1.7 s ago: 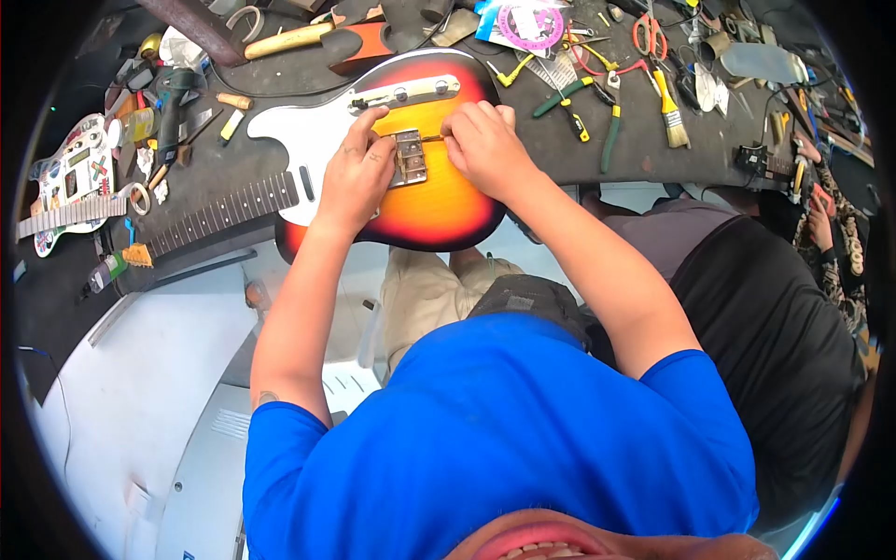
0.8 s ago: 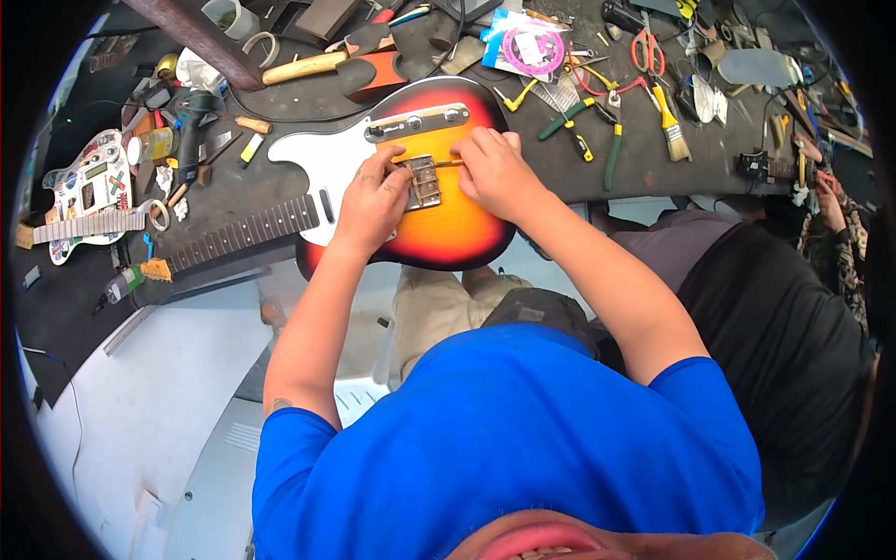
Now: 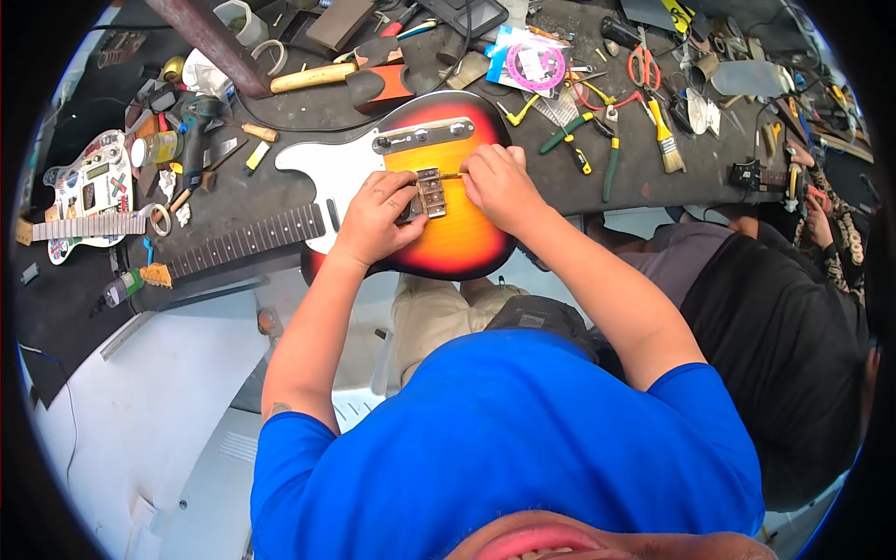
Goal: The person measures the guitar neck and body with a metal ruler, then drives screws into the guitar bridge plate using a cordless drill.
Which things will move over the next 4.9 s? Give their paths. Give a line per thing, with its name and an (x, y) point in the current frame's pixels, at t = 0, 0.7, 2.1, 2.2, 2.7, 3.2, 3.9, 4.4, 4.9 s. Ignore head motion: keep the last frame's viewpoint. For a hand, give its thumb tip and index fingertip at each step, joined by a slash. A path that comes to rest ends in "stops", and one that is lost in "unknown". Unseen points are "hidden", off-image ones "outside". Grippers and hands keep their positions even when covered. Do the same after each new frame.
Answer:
long orange and black screwdriver bit: (455, 176) (453, 176) (453, 173) (451, 175) (453, 174) (388, 205) (267, 240) (205, 263) (212, 212)
left hand: (417, 214)/(417, 191) (416, 213)/(416, 193) (412, 212)/(412, 194) (414, 212)/(414, 194) (420, 217)/(422, 196) (402, 256)/(397, 241) (314, 326)/(318, 309) (208, 285)/(212, 277) (207, 196)/(209, 192)
right hand: (471, 180)/(468, 171) (467, 179)/(465, 172) (462, 180)/(461, 173) (462, 178)/(461, 172) (466, 180)/(466, 174) (584, 126)/(588, 122) (359, 289)/(356, 255) unknown

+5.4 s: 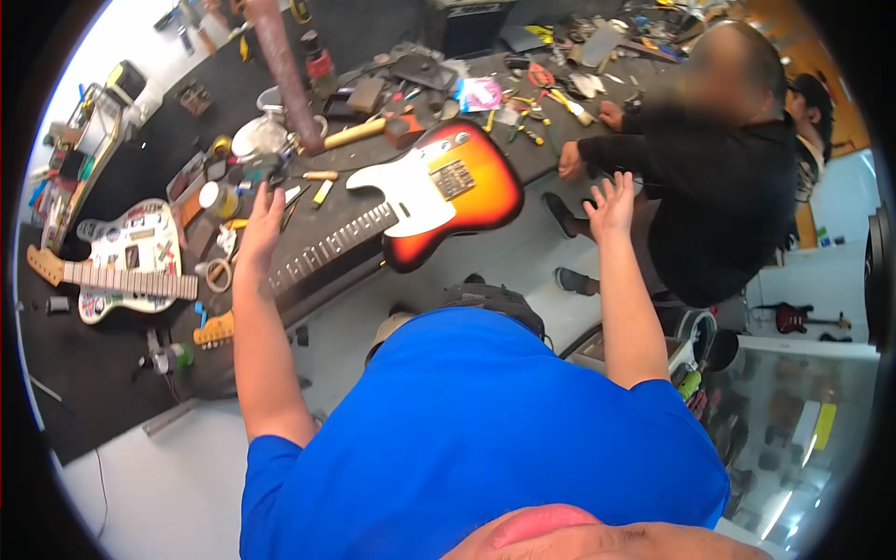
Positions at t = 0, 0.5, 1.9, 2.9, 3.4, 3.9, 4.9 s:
left hand: (243, 197)/(254, 192) (293, 279)/(303, 272) (423, 399)/(416, 405) (259, 277)/(258, 276) (312, 219)/(304, 211) (309, 198)/(300, 199) (295, 333)/(308, 350)
right hand: (631, 174)/(616, 173) (517, 201)/(510, 193) (573, 275)/(580, 274) (489, 307)/(495, 308) (504, 336)/(510, 340) (510, 374)/(513, 377) (528, 290)/(533, 291)

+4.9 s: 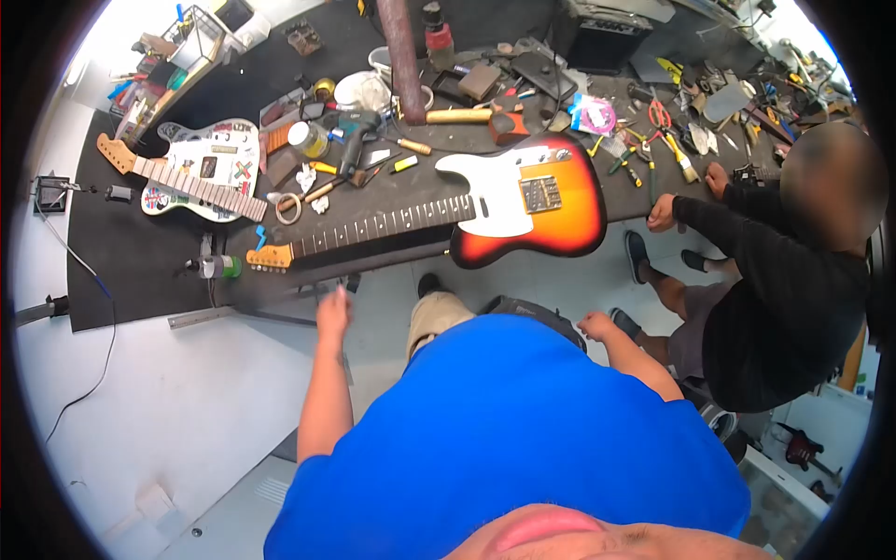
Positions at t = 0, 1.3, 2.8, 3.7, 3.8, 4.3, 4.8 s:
left hand: (342, 287)/(349, 306) (422, 338)/(415, 333) (330, 289)/(326, 289) (288, 212)/(284, 203) (285, 216)/(281, 206) (305, 221)/(301, 214) (360, 153)/(339, 140)
right hand: (577, 325)/(581, 327) (579, 352)/(583, 358) (469, 267)/(481, 264) (455, 291)/(463, 292) (460, 288)/(468, 291) (468, 282)/(479, 284) (478, 314)/(484, 318)

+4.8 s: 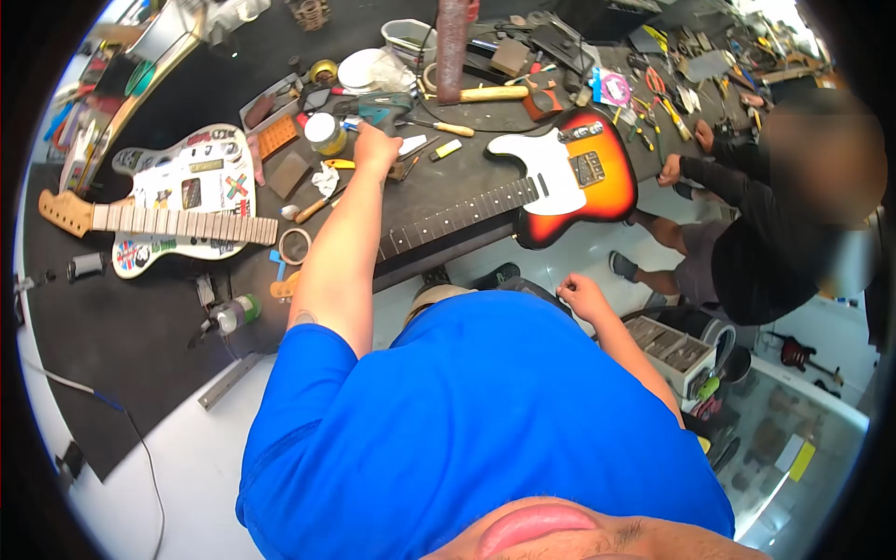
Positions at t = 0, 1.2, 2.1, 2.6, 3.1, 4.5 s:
teal cordless drill: (378, 112) (306, 293) (560, 207) (556, 230) (558, 283) (562, 270)
long orange and black screwdriver bit: (424, 146) (416, 167) (720, 235) (685, 216) (700, 174) (679, 150)
left hand: (399, 142)/(364, 130) (329, 323)/(337, 292) (537, 250)/(603, 233) (555, 283)/(598, 242) (566, 266)/(587, 254) (550, 254)/(567, 235)
right hand: (559, 291)/(562, 293) (429, 179)/(428, 169) (748, 277)/(752, 248) (718, 264)/(717, 257) (749, 230)/(732, 233) (723, 183)/(685, 195)

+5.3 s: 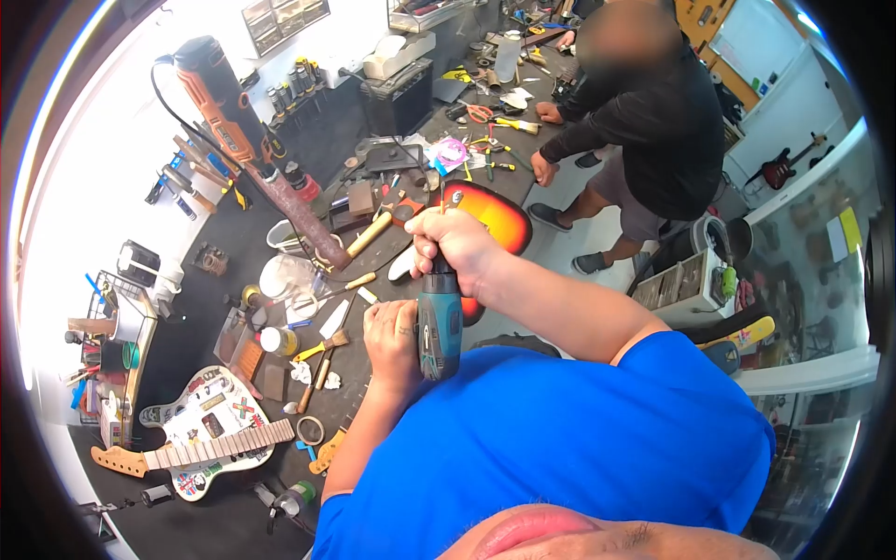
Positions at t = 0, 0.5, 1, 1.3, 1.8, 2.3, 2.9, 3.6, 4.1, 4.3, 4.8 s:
teal cordless drill: (440, 316) (443, 292) (563, 217) (586, 188) (559, 172) (537, 165) (534, 151) (561, 163) (548, 164) (537, 163) (539, 150)
long orange and black screwdriver bit: (442, 200) (441, 186) (483, 218) (519, 203) hidden hidden hidden hidden hidden hidden hidden
left hand: (425, 323)/(417, 308) (462, 309)/(454, 292) (576, 282)/(557, 229) (556, 228)/(556, 194) (533, 183)/(532, 168) (516, 184)/(514, 179) (531, 175)/(521, 171) (550, 197)/(548, 189) (551, 196)/(546, 191) (534, 186)/(524, 177) (537, 175)/(529, 170)
right hand: (408, 224)/(423, 233) (442, 201)/(422, 211) (571, 241)/(553, 225) (599, 207)/(581, 206) (569, 192)/(554, 186) (548, 192)/(535, 175) (549, 165)/(535, 150) (561, 146)/(557, 138) (555, 166)/(549, 155) (551, 172)/(539, 162) (550, 166)/(539, 151)

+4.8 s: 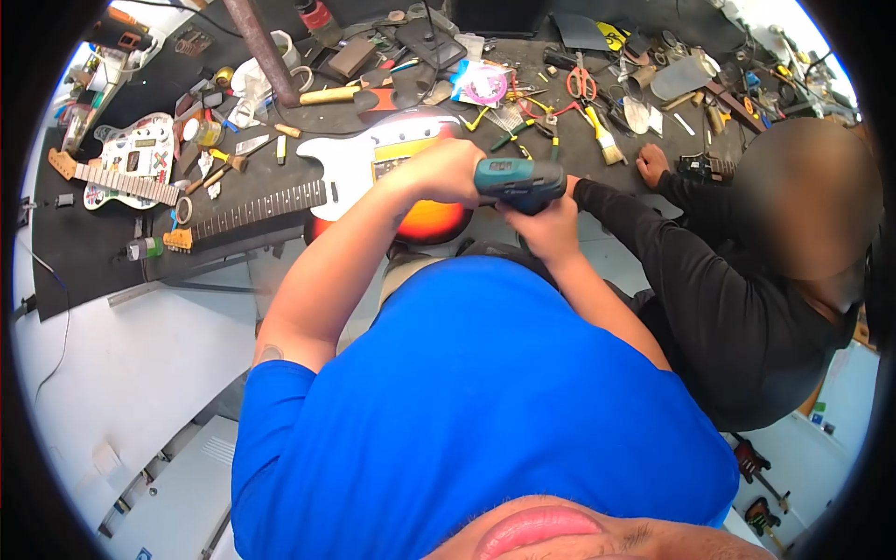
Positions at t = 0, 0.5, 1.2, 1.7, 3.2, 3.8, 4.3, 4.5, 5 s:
teal cordless drill: (515, 181) (522, 178) (512, 162) (511, 169) (503, 170) (494, 172) (498, 178) (503, 179) (512, 183)
long orange and black screwdriver bit: hidden (447, 184) (435, 162) (439, 181) (432, 179) (433, 182) (434, 184) (433, 184) hidden
left hand: (466, 204)/(471, 187) (378, 181)/(374, 169) (401, 212)/(398, 187) (399, 214)/(398, 188) (400, 213)/(399, 189) (397, 215)/(397, 188) (401, 211)/(401, 183) (399, 213)/(399, 188) (395, 220)/(395, 194)
right hand: (502, 211)/(515, 182) (508, 201)/(516, 198) (505, 186)/(507, 182) (502, 193)/(510, 187) (496, 195)/(505, 200) (484, 197)/(493, 186) (493, 196)/(504, 193) (496, 200)/(507, 190) (499, 209)/(514, 204)

